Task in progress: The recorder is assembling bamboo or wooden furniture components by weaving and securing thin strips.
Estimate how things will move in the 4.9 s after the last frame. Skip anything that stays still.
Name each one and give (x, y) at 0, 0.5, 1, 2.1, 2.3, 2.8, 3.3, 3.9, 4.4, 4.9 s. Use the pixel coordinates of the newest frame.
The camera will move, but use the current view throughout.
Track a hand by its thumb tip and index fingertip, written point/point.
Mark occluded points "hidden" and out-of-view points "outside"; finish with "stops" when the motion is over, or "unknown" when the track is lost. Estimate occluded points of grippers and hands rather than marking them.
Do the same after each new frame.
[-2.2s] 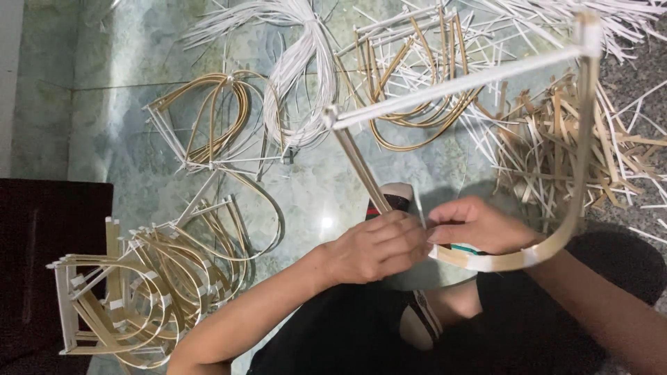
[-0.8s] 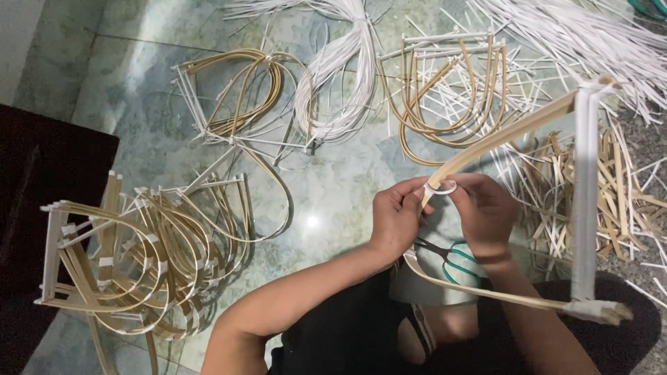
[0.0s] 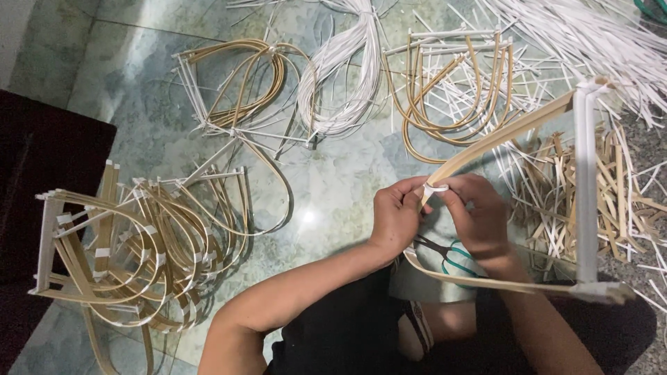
D-shaped bamboo frame with white crossbar: (516, 203) (518, 208) (523, 220) (535, 267) (544, 210) (446, 158) (471, 146) (416, 127) (393, 125) (392, 125)
small green-handled scissors: (452, 257) (452, 257) (452, 257) (452, 257) (452, 257) (452, 257) (452, 257) (459, 261) (476, 262) (443, 237)
white binding strip: (435, 191) (438, 191) (433, 194) (429, 218) (428, 199) (446, 236) (440, 250) (455, 218) (469, 200) (467, 202)
left hand: (422, 187)/(434, 180) (422, 187)/(435, 182) (423, 189)/(435, 184) (431, 195)/(446, 187) (427, 166)/(431, 137) (446, 210)/(459, 184) (454, 225)/(458, 215) (412, 189)/(410, 170) (415, 193)/(413, 182) (415, 196)/(413, 186)
right hand: (444, 191)/(444, 184) (443, 195)/(445, 185) (441, 193)/(446, 186) (427, 261)/(419, 248) (432, 264)/(429, 238) (446, 236)/(454, 228) (463, 260)/(462, 268) (479, 267)/(477, 254) (466, 289)/(482, 280) (427, 260)/(451, 239)

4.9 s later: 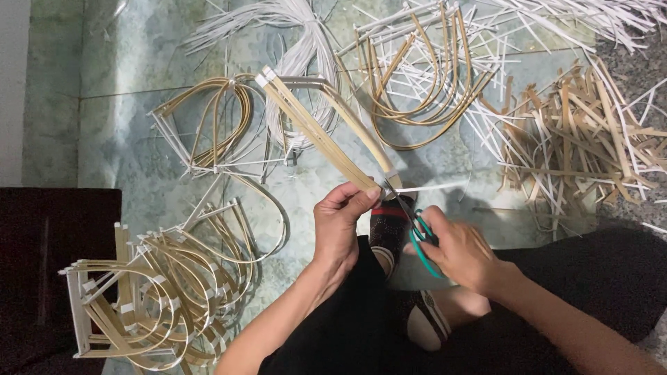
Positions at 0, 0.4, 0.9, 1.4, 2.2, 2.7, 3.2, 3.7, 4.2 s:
D-shaped bamboo frame with white crossbar: (328, 133) (360, 128) (434, 189) (433, 183) outside (102, 313) stops
D-shaped bamboo frame with white crossbar: (411, 71) (411, 71) (411, 71) (411, 71) (411, 71) (411, 71) (404, 93) (441, 174) (443, 185)
small green-handled scissors: (417, 226) (457, 236) (469, 242) stops
left hand: (374, 193)/(371, 184) (387, 208)/(385, 201) (420, 265)/(433, 249) (408, 218)/(428, 212) (41, 268)/(32, 258) (232, 163)/(192, 131) (379, 168)/(375, 121) (416, 183)/(421, 170) (414, 186)/(420, 186)
right hand: (410, 252)/(430, 225) (455, 241)/(473, 231) (459, 142)/(453, 133) (460, 154)/(450, 145) (454, 170)/(454, 161) (427, 113)/(413, 101) (409, 133)/(403, 122) (456, 179)/(470, 150) (463, 179)/(460, 169)

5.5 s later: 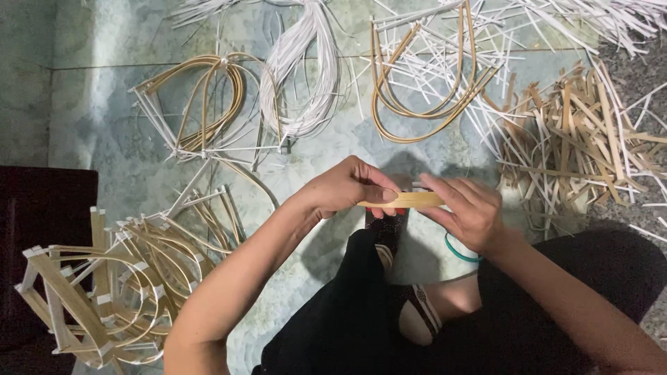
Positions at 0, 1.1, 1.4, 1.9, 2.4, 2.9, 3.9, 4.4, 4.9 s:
D-shaped bamboo frame with white crossbar: (409, 199) (428, 198) (426, 194) (411, 201) (335, 180) (417, 202) (400, 222) (388, 218) (407, 216)
white binding strip: hidden hidden hidden hidden outside outside (398, 302) (392, 296) (429, 298)
left hand: (391, 198)/(398, 198) (400, 202)/(407, 202) (399, 196)/(405, 197) (374, 203)/(373, 206) (284, 192)/(283, 199) (375, 204)/(378, 198) (391, 217)/(398, 214) (390, 207)/(393, 217) (396, 214)/(392, 221)
right hand: (420, 211)/(425, 174) (451, 202)/(438, 178) (450, 192)/(439, 177) outside outside outside (406, 209)/(404, 190) (401, 228)/(396, 219) (399, 242)/(396, 243)

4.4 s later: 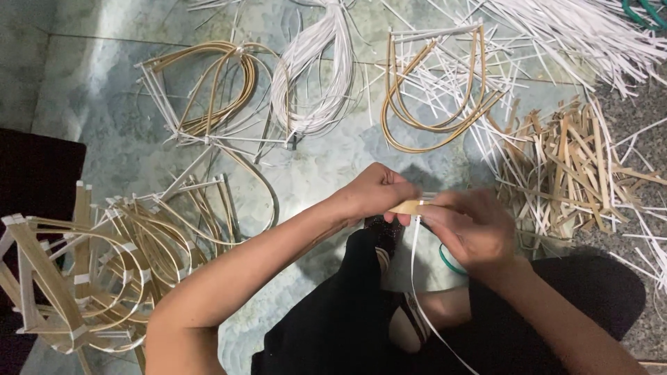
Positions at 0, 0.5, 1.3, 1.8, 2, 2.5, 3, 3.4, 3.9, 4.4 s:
D-shaped bamboo frame with white crossbar: (419, 205) (434, 207) (443, 209) (431, 208) (428, 208) (434, 211) (435, 211) (429, 203) (435, 210) (431, 205)
white binding strip: (414, 281) (452, 284) (497, 228) (398, 235) (420, 273) (426, 233) (446, 178) (417, 225) (392, 209) (409, 237)
left hand: (418, 198)/(419, 209) (423, 205)/(417, 212) (421, 208)/(424, 207) (414, 206)/(415, 212) (414, 207)/(417, 213) (414, 212)/(416, 215) (415, 207)/(411, 215) (412, 207)/(409, 212) (414, 213)/(419, 206) (413, 205)/(410, 214)
right hand: (431, 216)/(430, 205) (424, 232)/(425, 229) (423, 187)/(424, 199) (425, 218)/(426, 213) (413, 224)/(418, 220) (420, 186)/(422, 184) (446, 174)/(452, 187) (419, 215)/(418, 217) (422, 180)/(430, 190) (432, 203)/(439, 199)

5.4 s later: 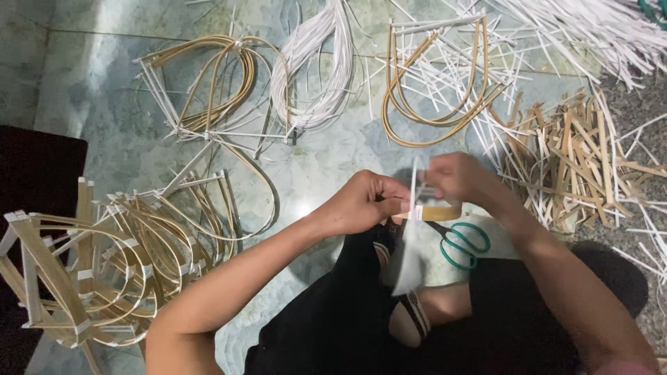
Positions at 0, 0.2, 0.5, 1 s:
white binding strip: (413, 208) (421, 182) (403, 255) (394, 215)
right hand: (422, 183)/(429, 193) (447, 170)/(454, 178) (410, 224)/(409, 219) (424, 177)/(432, 180)

